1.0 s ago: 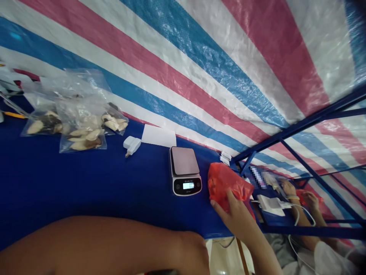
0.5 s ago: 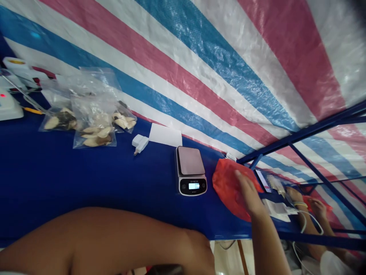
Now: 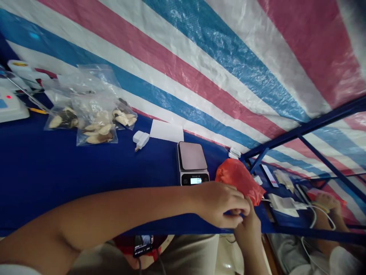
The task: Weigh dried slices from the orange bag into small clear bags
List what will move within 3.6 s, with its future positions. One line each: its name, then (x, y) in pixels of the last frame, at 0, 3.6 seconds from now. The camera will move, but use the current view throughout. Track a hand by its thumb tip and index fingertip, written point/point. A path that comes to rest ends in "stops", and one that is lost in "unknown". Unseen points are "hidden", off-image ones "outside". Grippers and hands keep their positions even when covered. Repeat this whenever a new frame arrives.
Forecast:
left hand: (239, 213)/(243, 214) (110, 110)/(101, 110)

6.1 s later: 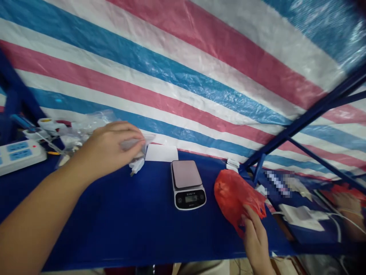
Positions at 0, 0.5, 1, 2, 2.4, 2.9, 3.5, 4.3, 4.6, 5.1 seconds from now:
orange plastic bag: (237, 197) (227, 172) (227, 172) (227, 172) (227, 172) (227, 172) (227, 172) (238, 207) (237, 206) (229, 208)
small clear zip bag: (134, 149) (244, 251) (238, 233) (232, 203) (230, 198) (234, 200) (258, 206) (292, 238) (279, 233) (258, 225)
small clear zip bag: (134, 149) (246, 251) (239, 232) (234, 203) (231, 198) (235, 200) (259, 206) (293, 239) (280, 233) (259, 225)
left hand: (143, 140)/(143, 142) (266, 228)/(271, 238) (248, 210)/(247, 214) (235, 181)/(237, 180) (236, 182)/(237, 180) (232, 176)/(232, 175) (226, 173)/(228, 176) (245, 190)/(250, 190) (248, 182)/(252, 176) (254, 182)/(255, 179)

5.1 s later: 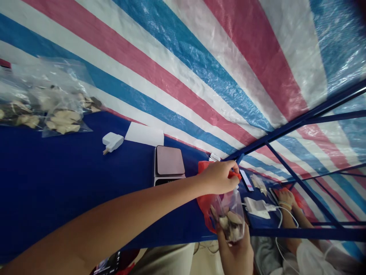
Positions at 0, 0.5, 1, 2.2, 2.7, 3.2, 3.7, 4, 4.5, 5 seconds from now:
orange plastic bag: (208, 200) (196, 198) (201, 196) (204, 190) (204, 191) (206, 187) stops
small clear zip bag: (230, 216) (214, 209) (216, 188) (211, 176) (209, 176) (216, 167) (241, 174) (184, 170) (72, 191) (62, 196)
small clear zip bag: (231, 216) (215, 209) (217, 188) (211, 176) (210, 176) (218, 167) (248, 173) (190, 170) (124, 163) (119, 151)
left hand: (236, 178)/(237, 176) (224, 180)/(235, 176) (220, 168)/(223, 165) (207, 157)/(213, 152) (205, 156)/(211, 152) (206, 149)/(207, 150) (227, 182)/(230, 147) (181, 158)/(180, 145) (77, 170)/(76, 157) (66, 183)/(80, 164)
right hand: (219, 224)/(231, 213) (215, 220)/(218, 200) (219, 181)/(213, 179) (219, 165)/(216, 167) (214, 168)/(213, 166) (230, 166)/(229, 168) (260, 186)/(255, 183) (204, 179)/(201, 174) (143, 161)/(148, 159) (26, 227)/(40, 187)

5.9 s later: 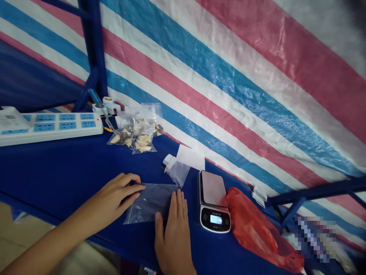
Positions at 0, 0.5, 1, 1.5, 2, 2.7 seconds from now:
small clear zip bag: (152, 203) (163, 197) (182, 173) stops
small clear zip bag: (178, 172) (206, 166) (249, 230) (247, 237) outside (290, 244)
left hand: (140, 194)/(147, 189) (148, 205)/(154, 190) (187, 183)/(183, 180) (188, 181)/(187, 179) outside/(321, 223) (294, 200)/(281, 203)
right hand: (161, 211)/(173, 190) (219, 175)/(215, 172) (267, 251)/(263, 245) (266, 262)/(265, 257) outside (337, 268)/(316, 268)

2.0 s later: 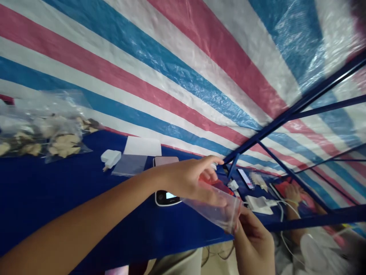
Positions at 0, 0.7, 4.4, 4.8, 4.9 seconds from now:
small clear zip bag: (216, 209) (212, 192) hidden (133, 164) (133, 164)
clear bags of dried slices: (65, 143) (65, 143) (29, 151) (198, 217) (198, 206)
left hand: (223, 205)/(225, 168) (208, 159)/(205, 165) unknown
right hand: (227, 214)/(224, 208) (235, 194)/(230, 199) (21, 126)/(35, 140) (207, 194)/(210, 204) (206, 192)/(207, 202)

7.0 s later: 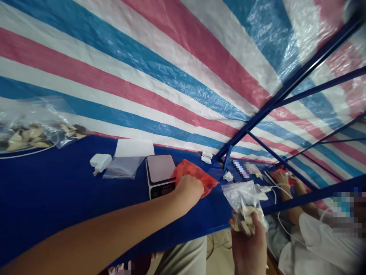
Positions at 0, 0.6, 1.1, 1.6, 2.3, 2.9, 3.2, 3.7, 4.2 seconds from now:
orange plastic bag: (200, 186) (200, 187) (198, 191) (196, 192) (188, 192) (190, 190) (193, 191) stops
clear bags of dried slices: (245, 206) (243, 207) (222, 193) (217, 197) (199, 174) (199, 175) (197, 175) (193, 173) (193, 173)
right hand: (252, 211)/(246, 208) (249, 211)/(240, 200) (227, 191)/(223, 189) (218, 203)/(225, 198) (196, 180)/(196, 162) (196, 179)/(197, 167) (198, 175)/(202, 164) (191, 167)/(195, 165) (194, 163)/(198, 168)

